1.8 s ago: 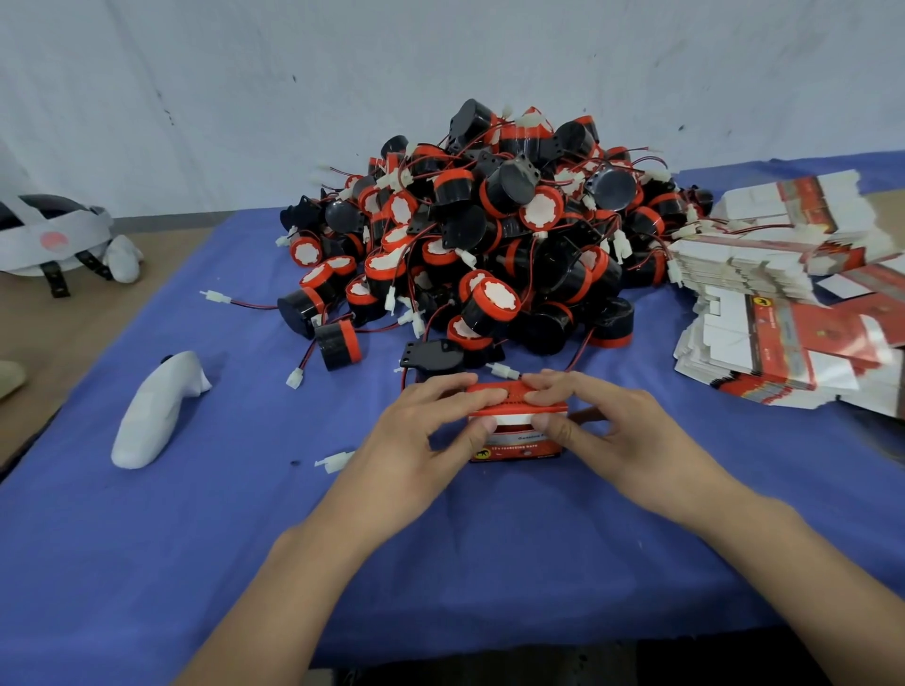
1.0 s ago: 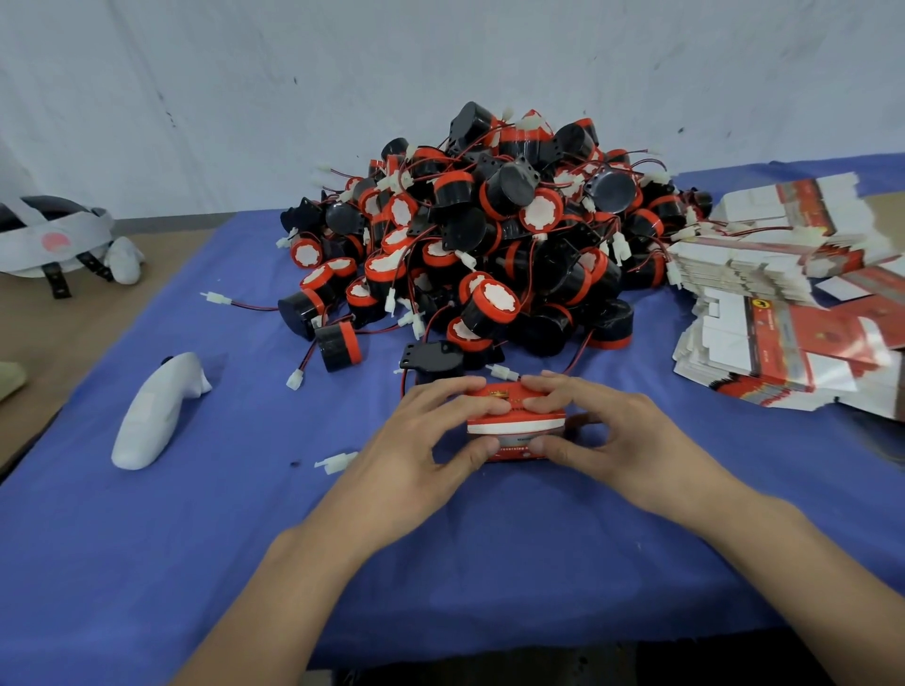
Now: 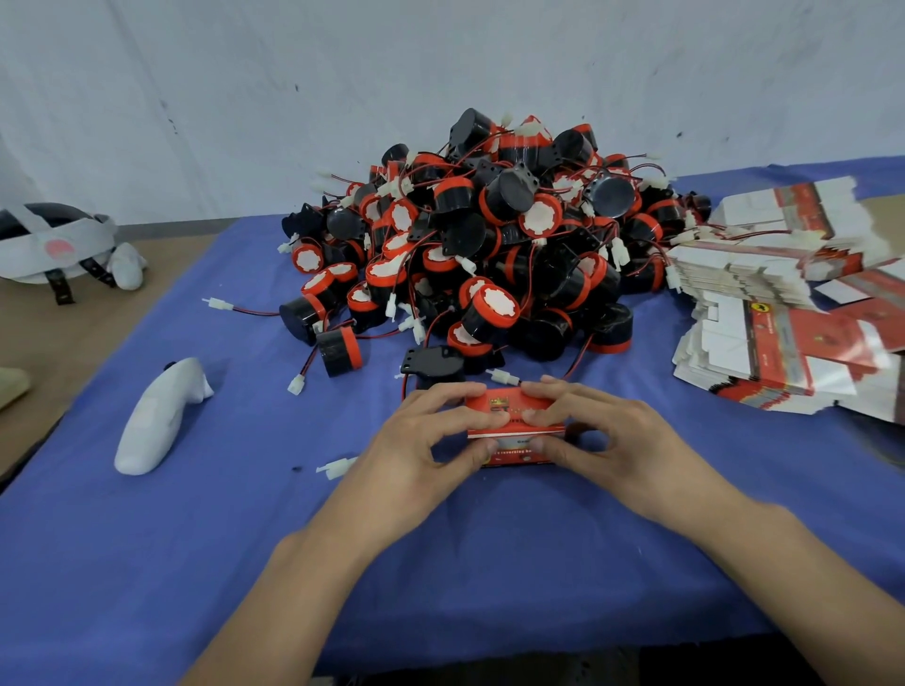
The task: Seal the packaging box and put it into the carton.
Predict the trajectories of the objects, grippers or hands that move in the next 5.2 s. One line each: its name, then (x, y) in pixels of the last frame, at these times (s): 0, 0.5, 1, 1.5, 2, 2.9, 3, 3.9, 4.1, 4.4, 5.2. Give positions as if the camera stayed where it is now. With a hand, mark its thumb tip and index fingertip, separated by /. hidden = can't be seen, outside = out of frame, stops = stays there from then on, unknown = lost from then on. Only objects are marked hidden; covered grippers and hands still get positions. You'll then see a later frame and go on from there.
red packaging box: (515, 426) (514, 426) (513, 424) (511, 426) (512, 425) (518, 407) (521, 389) (526, 406) (524, 408) (519, 417) (518, 413)
left hand: (492, 445)/(511, 417) (495, 444)/(513, 423) (518, 445)/(506, 436) (490, 449)/(484, 438) (506, 453)/(507, 409) (518, 407)/(490, 352) (514, 387)/(483, 335) (500, 376)/(517, 361) (497, 373)/(515, 368) (517, 379)/(521, 382) (481, 363)/(514, 379)
right hand: (538, 447)/(524, 429) (539, 444)/(527, 435) (539, 444)/(537, 441) (540, 441)/(545, 435) (539, 444)/(558, 443) (541, 423)/(552, 404) (539, 410)/(545, 345) (540, 374)/(533, 369) (538, 377)/(533, 374) (529, 379)/(519, 384) (532, 366)/(509, 382)

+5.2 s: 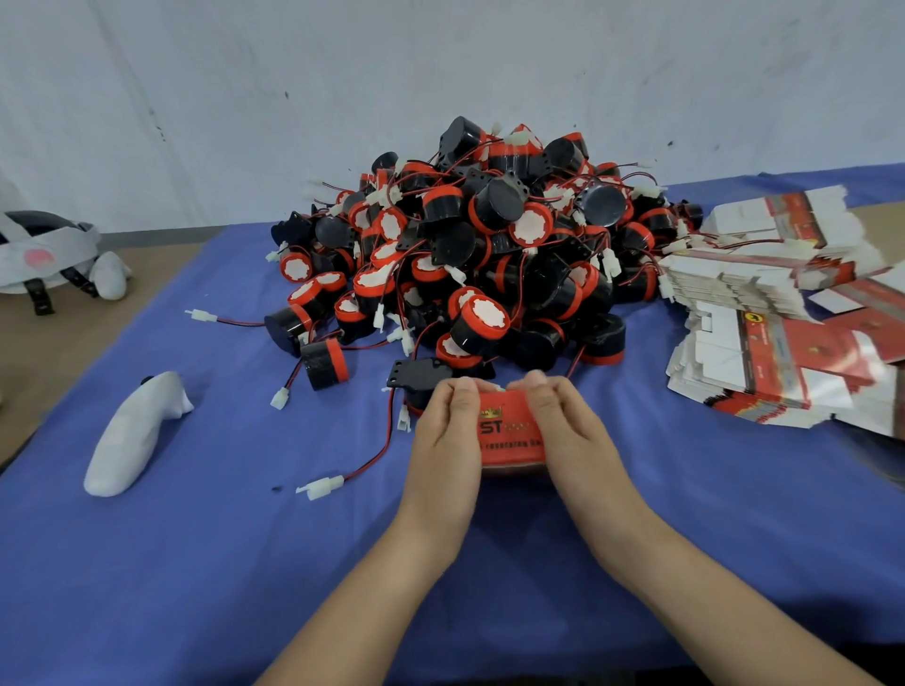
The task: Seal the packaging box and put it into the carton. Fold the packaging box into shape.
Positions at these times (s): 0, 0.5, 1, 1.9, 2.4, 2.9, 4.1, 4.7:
red packaging box: (508, 430) (507, 402) (491, 398) outside hidden hidden hidden hidden
red packaging box with white flaps: (785, 358) (785, 358) (785, 358) (785, 358) (785, 358) (785, 358) (795, 350) (577, 392)
left hand: (468, 379)/(503, 395) (501, 388)/(492, 359) (447, 382)/(469, 354) outside unknown
right hand: (521, 382)/(498, 398) (518, 387)/(533, 351) (522, 380)/(520, 343) outside unknown

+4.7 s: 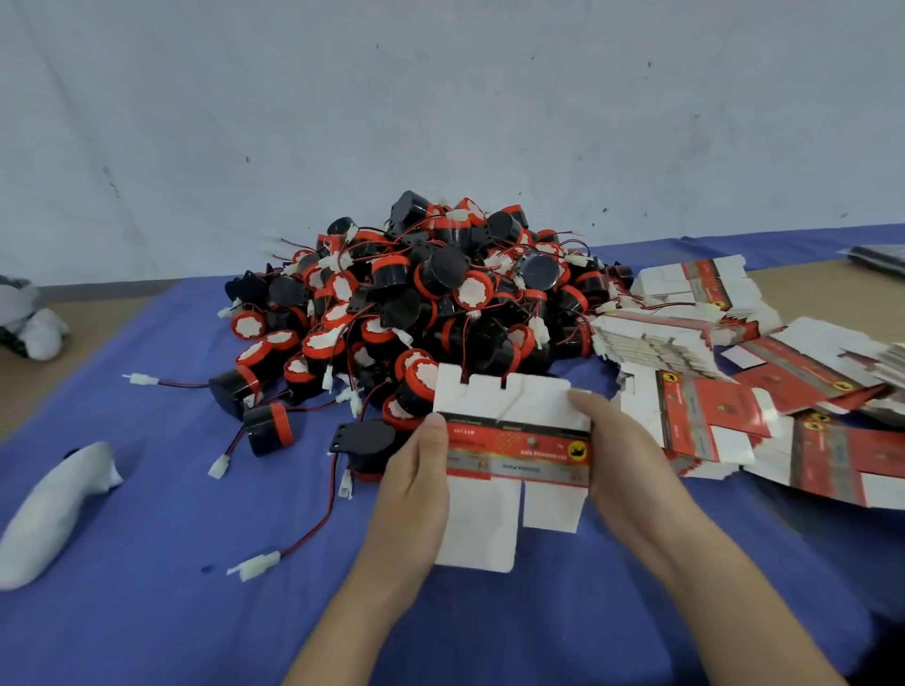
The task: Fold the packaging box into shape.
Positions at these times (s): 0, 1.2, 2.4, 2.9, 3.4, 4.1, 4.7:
red packaging box with white flaps: (513, 455) (489, 425) (511, 429) (483, 422) (486, 429) (492, 441) (459, 438)
left hand: (436, 410)/(484, 421) (451, 421)/(438, 381) (517, 447)/(477, 379) (503, 440)/(473, 384) (485, 429)/(484, 402) (514, 441)/(480, 374) (449, 407)/(470, 383)
right hand: (568, 391)/(538, 395) (540, 398)/(514, 390) (534, 409)/(532, 376) (528, 398)/(510, 355) (543, 396)/(508, 388) (485, 443)/(497, 375) (470, 445)/(476, 373)

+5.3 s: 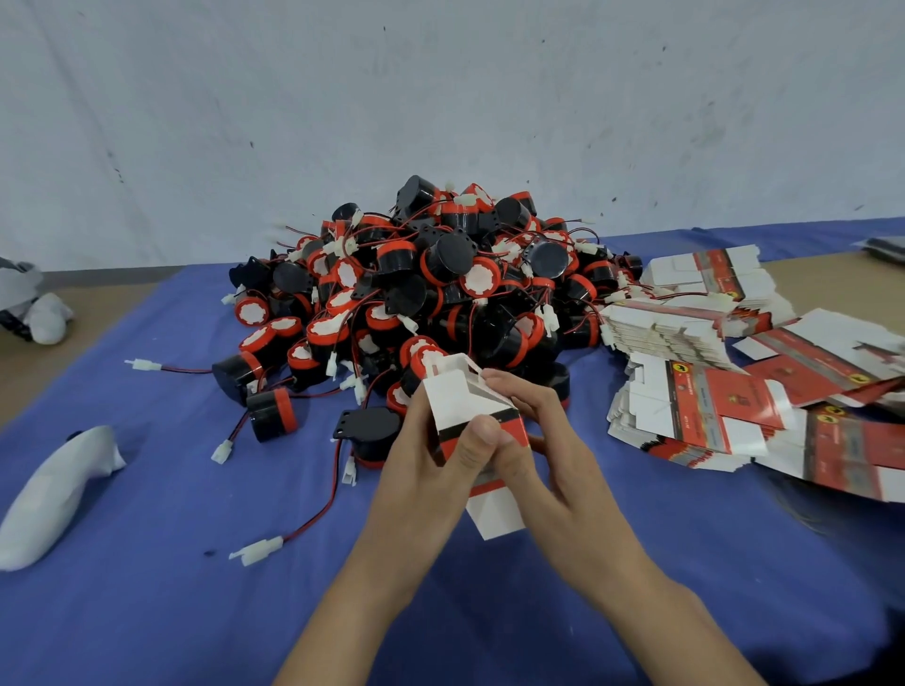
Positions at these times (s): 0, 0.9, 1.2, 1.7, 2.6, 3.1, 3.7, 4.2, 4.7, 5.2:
red packaging box with white flaps: (478, 431) (474, 445) (480, 446) (476, 443) (474, 462) (483, 463) (505, 444) (497, 454) (492, 462) (488, 464)
left hand: (493, 416)/(487, 366) (465, 414)/(491, 380) (462, 405)/(495, 383) (455, 397)/(489, 370) (464, 432)/(472, 404) (482, 427)/(485, 406) (475, 391)/(502, 384) (492, 427)/(495, 404) (490, 434)/(490, 412) (491, 435)/(493, 409)
right hand: (493, 428)/(484, 378) (475, 442)/(482, 407) (473, 451)/(495, 386) (469, 458)/(487, 391) (456, 468)/(466, 383) (484, 457)/(467, 409) (505, 458)/(496, 410) (461, 497)/(493, 377) (446, 517)/(482, 377) (442, 514)/(476, 383)

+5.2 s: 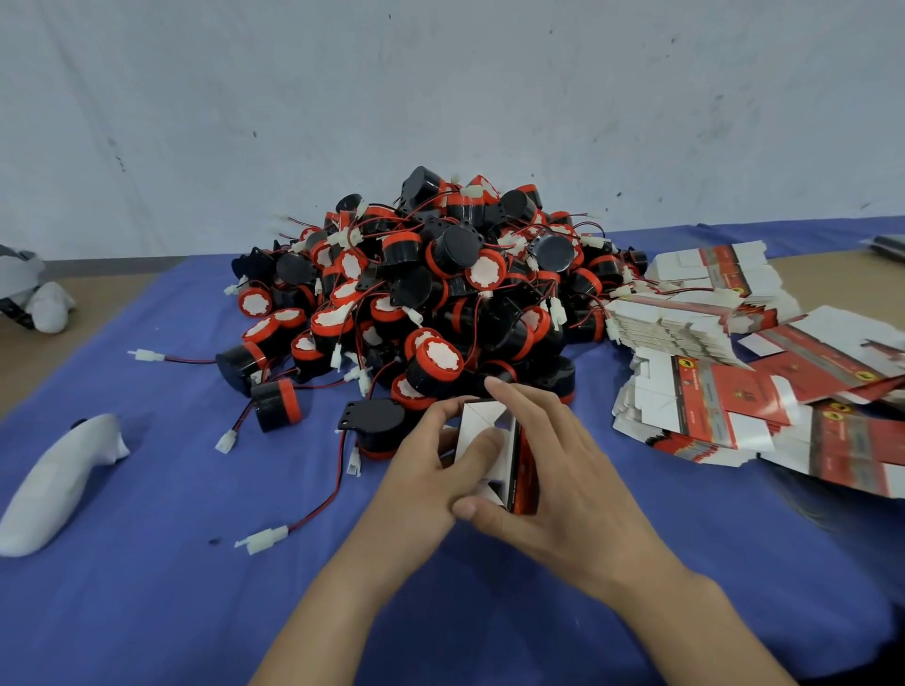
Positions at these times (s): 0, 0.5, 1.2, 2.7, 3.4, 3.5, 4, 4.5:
red packaging box with white flaps: (496, 455) (497, 444) (498, 436) (491, 433) stops
left hand: (498, 426)/(501, 401) (466, 402)/(495, 394) (448, 396)/(497, 397) (479, 400)/(512, 384) (473, 396)/(510, 384) (474, 395)/(508, 384) (477, 397)/(511, 387) (474, 404)/(512, 391)
right hand: (450, 504)/(485, 374) (472, 490)/(504, 358) (503, 450)/(515, 356) (535, 407)/(507, 360) (531, 393)/(486, 373) (527, 391)/(485, 374) (510, 405)/(483, 373) (517, 400)/(488, 365)

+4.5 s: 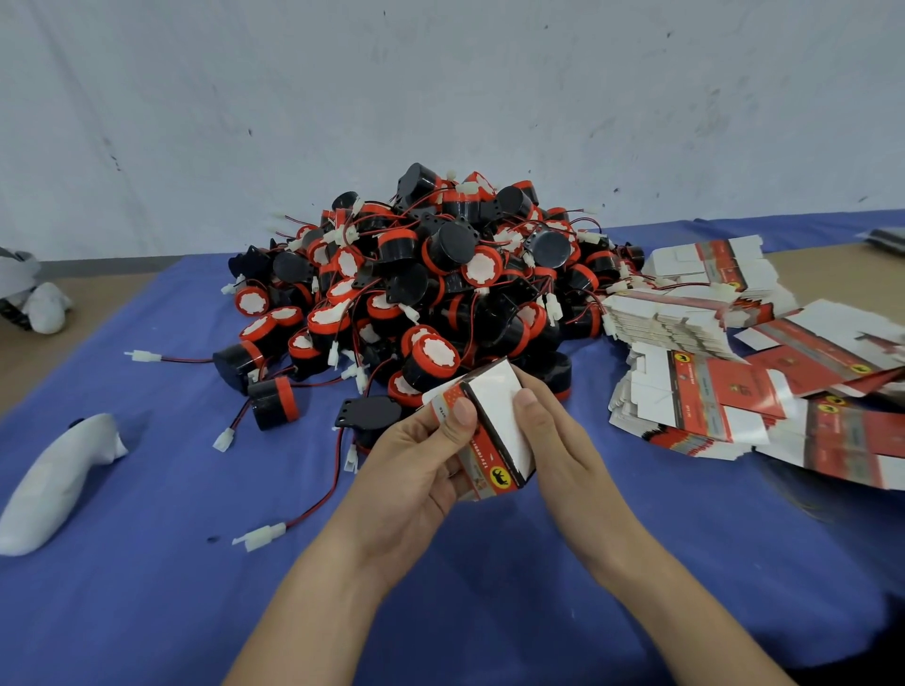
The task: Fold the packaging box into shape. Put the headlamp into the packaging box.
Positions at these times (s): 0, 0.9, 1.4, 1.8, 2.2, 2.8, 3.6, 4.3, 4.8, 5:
red packaging box with white flaps: (484, 431) (488, 428) (503, 457) (502, 455) (492, 483) stops
black and red headlamp with wire: (372, 420) (372, 420) (374, 421) (371, 420) (361, 395) (468, 377) (480, 376) (471, 378) (502, 376) (503, 374)
left hand: (469, 399)/(507, 386) (536, 480)/(538, 459) (392, 428)/(349, 382) (388, 436)/(357, 393) (375, 405)/(362, 369) (468, 441)/(487, 387) (462, 415)/(475, 400) (470, 408)/(461, 425) (451, 422)/(474, 396) (412, 398)/(474, 426)
right hand: (512, 395)/(483, 361) (507, 414)/(495, 383) (514, 412)/(514, 383) (538, 386)/(545, 341) (564, 379)/(569, 331) (467, 435)/(486, 343) (479, 423)/(503, 349) (506, 380)/(487, 348) (566, 367)/(521, 346) (559, 359)/(507, 346)

